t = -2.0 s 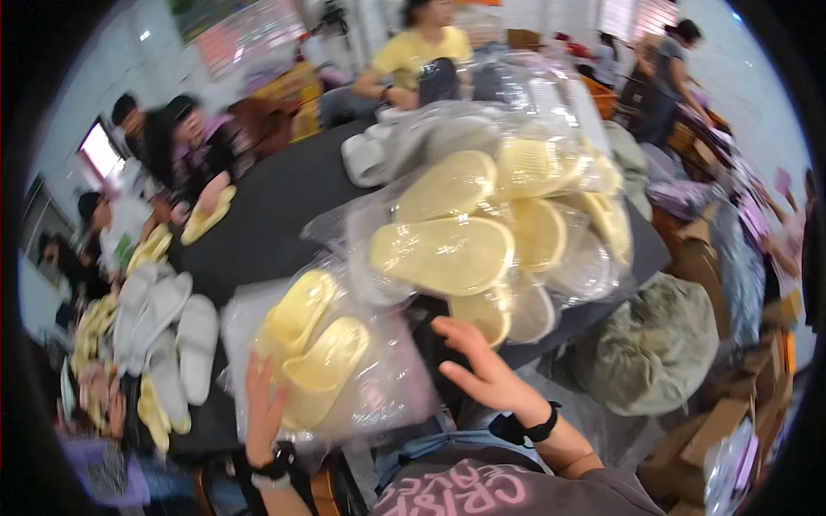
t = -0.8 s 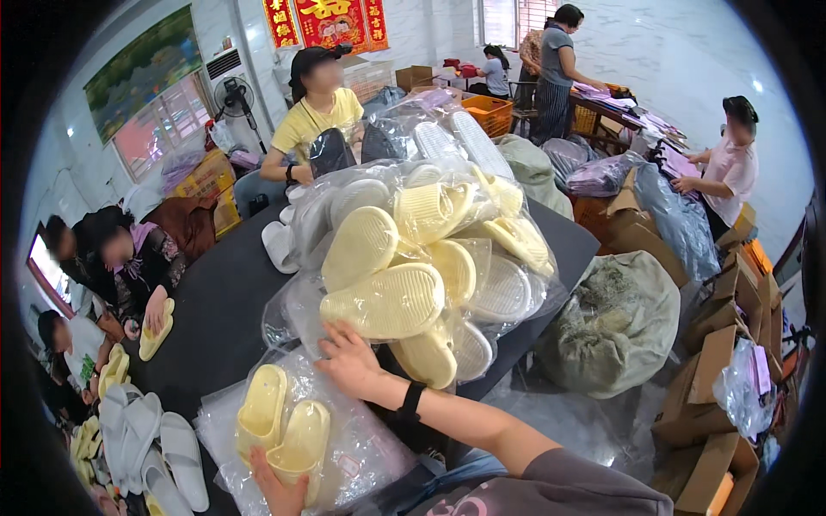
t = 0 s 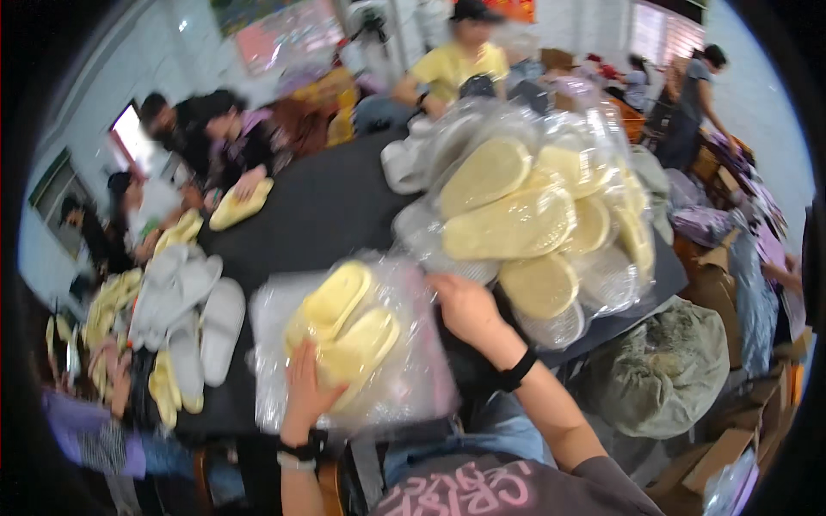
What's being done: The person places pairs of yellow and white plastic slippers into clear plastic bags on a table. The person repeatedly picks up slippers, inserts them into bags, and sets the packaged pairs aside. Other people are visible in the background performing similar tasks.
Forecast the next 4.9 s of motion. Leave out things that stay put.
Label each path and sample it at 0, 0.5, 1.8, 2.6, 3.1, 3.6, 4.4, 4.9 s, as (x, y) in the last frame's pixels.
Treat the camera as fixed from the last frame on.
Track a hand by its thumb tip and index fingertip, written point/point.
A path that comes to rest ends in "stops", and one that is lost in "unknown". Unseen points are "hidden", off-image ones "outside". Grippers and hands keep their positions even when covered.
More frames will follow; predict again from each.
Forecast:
pair of yellow slippers: (342, 333) (336, 340) (348, 345) (355, 347) (356, 347) (356, 347) (349, 342) (453, 345)
clear plastic bag: (351, 342) (345, 356) (344, 360) (352, 360) (365, 357) (365, 349) (347, 349) (345, 354)
left hand: (346, 388)/(309, 344) (297, 401)/(267, 377) (263, 388)/(257, 376) (291, 367)/(287, 347) (278, 362)/(279, 344) (284, 359)/(285, 341) (294, 370)/(284, 351) (324, 382)/(290, 351)
right hand: (445, 297)/(432, 281) (421, 302)/(434, 304) (407, 343)/(381, 328) (416, 386)/(390, 370) (702, 441)/(706, 402) (692, 271)/(658, 226) (331, 358)/(307, 330) (468, 349)/(454, 311)

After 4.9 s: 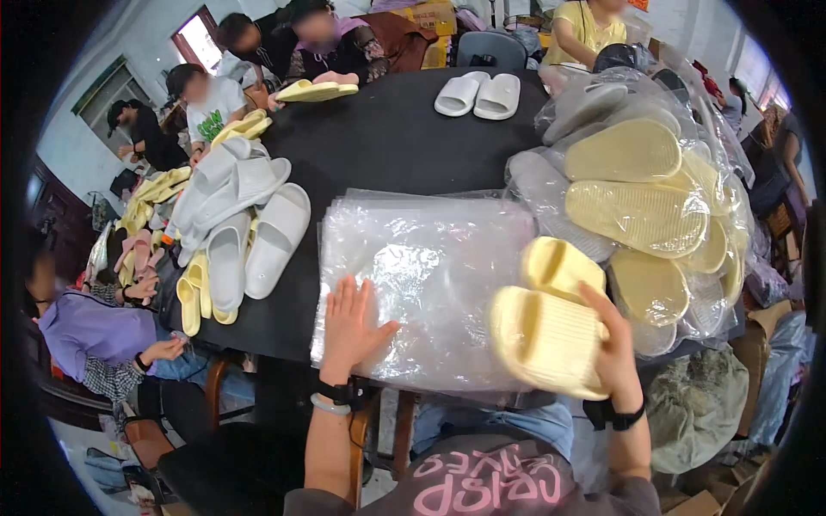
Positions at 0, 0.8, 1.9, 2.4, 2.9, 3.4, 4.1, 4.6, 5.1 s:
pair of yellow slippers: (552, 319) (415, 316) (475, 269) (332, 247) (294, 173) (342, 158) stops
pair of yellow slippers: (630, 187) (630, 187) (630, 187) (630, 187) (630, 187) (630, 187) (630, 187) (619, 173) (468, 204)
clear plastic bag: (426, 297) (449, 285) (449, 285) (449, 285) (449, 285) (449, 285) (449, 285) (449, 285) hidden
clear plastic bag: (625, 187) (625, 187) (625, 187) (625, 187) (625, 187) (625, 187) (625, 187) (612, 170) (457, 199)
left hand: (393, 322)/(363, 280) (376, 330)/(366, 293) (441, 312)/(452, 283) (306, 268)/(318, 259) (294, 162)/(292, 159) (353, 208)/(351, 186) (377, 291)/(368, 261) (372, 288)/(366, 262) (362, 288)/(355, 263)
right hand: (577, 331)/(579, 288) (419, 331)/(418, 282) (476, 348)/(495, 302) (481, 355)/(494, 318) (499, 353)/(510, 317) (500, 351)/(511, 319) (612, 260)/(620, 242) (597, 210)/(618, 216) (430, 300)/(414, 267)

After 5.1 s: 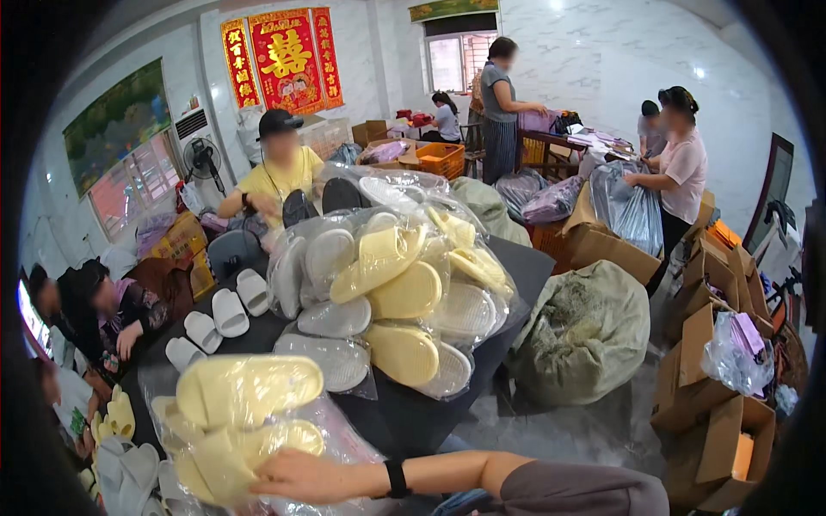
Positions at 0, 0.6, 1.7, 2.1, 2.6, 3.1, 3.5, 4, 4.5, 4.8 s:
pair of yellow slippers: (239, 426) (286, 472) (285, 477) (295, 476) (286, 484) (345, 443) (379, 405) (320, 471) (316, 471) (308, 474)
clear plastic bag: (235, 426) (291, 477) (290, 482) (295, 484) (295, 483) (298, 483) (295, 476) stops
left hand: (266, 515)/(244, 500) outside/(227, 511) outside outside outside outside/(259, 515) outside outside (333, 493)/(313, 474) (316, 483)/(298, 474)
right hand: (285, 494)/(253, 482) (375, 484)/(339, 459) (362, 479)/(339, 468) (375, 469)/(359, 479) (309, 505)/(290, 499) (360, 450)/(347, 444) (424, 411)/(398, 396) (323, 503)/(301, 486) (372, 475)/(357, 442) (377, 476)/(357, 443)

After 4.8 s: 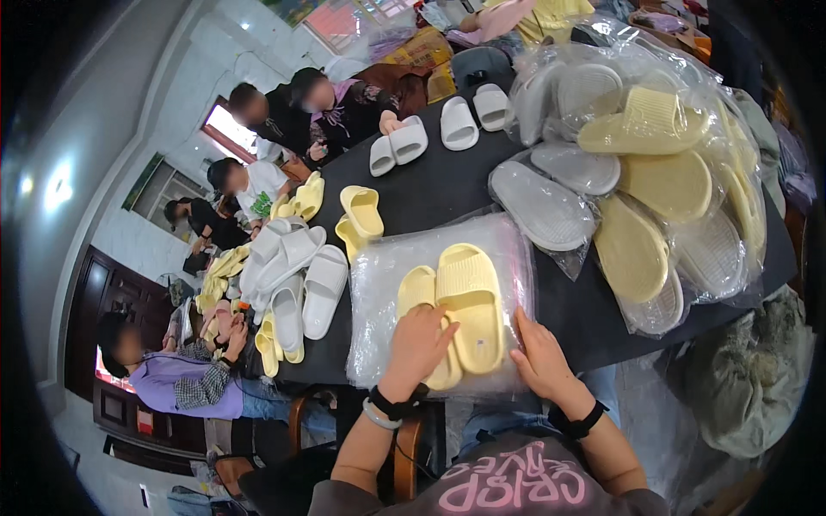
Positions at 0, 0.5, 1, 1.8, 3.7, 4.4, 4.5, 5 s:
pair of yellow slippers: (452, 313) (336, 224) (349, 214) stops
pair of white slippers: (556, 190) (556, 190) (556, 190) (539, 188) (439, 302) stops
clear plastic bag: (556, 195) (556, 195) (556, 195) (533, 191) (415, 315) (394, 313) (384, 313) (383, 317)
left hand: (453, 325)/(444, 307) (335, 223)/(329, 219) (421, 307)/(418, 278) (440, 337)/(426, 306) (375, 328)/(369, 307) (393, 332)/(380, 312) (392, 335)/(378, 316) (402, 340)/(389, 318)
right hand: (512, 354)/(521, 310) (514, 356)/(521, 316) (518, 350)/(521, 314) (555, 231)/(564, 193) (513, 356)/(520, 297) (523, 336)/(506, 333) (514, 341)/(498, 342) (458, 329)/(442, 322)

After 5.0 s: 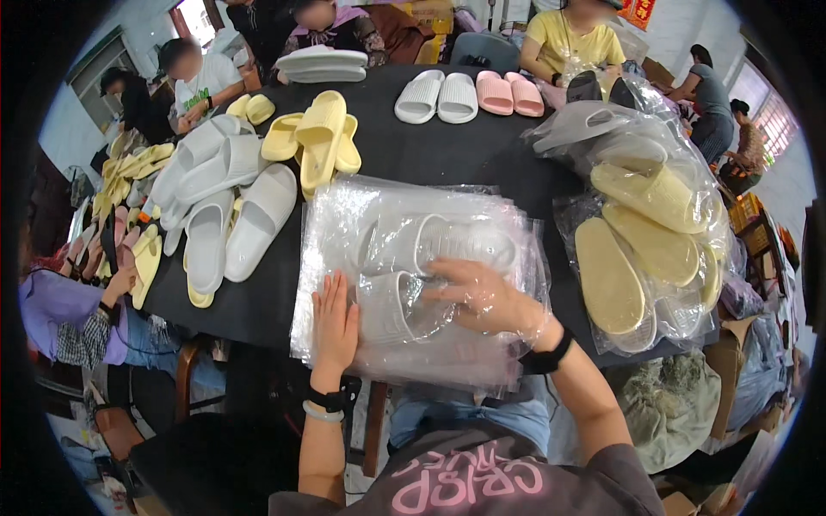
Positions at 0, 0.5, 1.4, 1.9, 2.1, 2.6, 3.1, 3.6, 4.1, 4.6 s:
pair of white slippers: (432, 277) (472, 277) (447, 296) (455, 300) (456, 300) (451, 297) stops
clear plastic bag: (432, 286) (432, 281) (508, 267) stops
left hand: (354, 306)/(341, 276) (356, 303)/(336, 276) (372, 318)/(351, 278) (348, 314)/(330, 285) (321, 264)/(305, 230) (314, 208)/(306, 202) (304, 194)/(303, 202) (305, 202)/(303, 195) (335, 253)/(332, 233) (360, 294)/(347, 257)
right hand: (449, 310)/(433, 298) (470, 299)/(461, 288) (455, 339)/(450, 311) (445, 317)/(434, 289) (445, 317)/(434, 289) (439, 311)/(429, 286) (440, 311)/(428, 284) (435, 308)/(427, 285) (427, 305)/(426, 289) (433, 309)/(424, 280)

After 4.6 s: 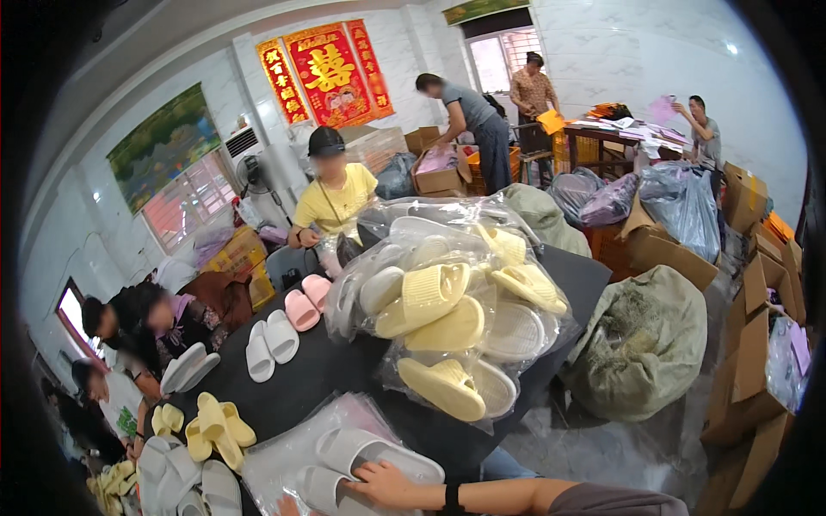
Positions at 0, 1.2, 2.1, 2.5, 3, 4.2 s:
pair of white slippers: (368, 477) (365, 480) (364, 479) (313, 468) (338, 483) (303, 478)
left hand: (315, 515)/(290, 497) outside outside/(315, 511) outside/(318, 510) outside (307, 493)/(298, 493)
right hand: (367, 493)/(343, 482) (370, 492)/(346, 480) (369, 490)/(349, 479) (332, 481)/(317, 458) (343, 502)/(320, 484) (397, 475)/(384, 453)

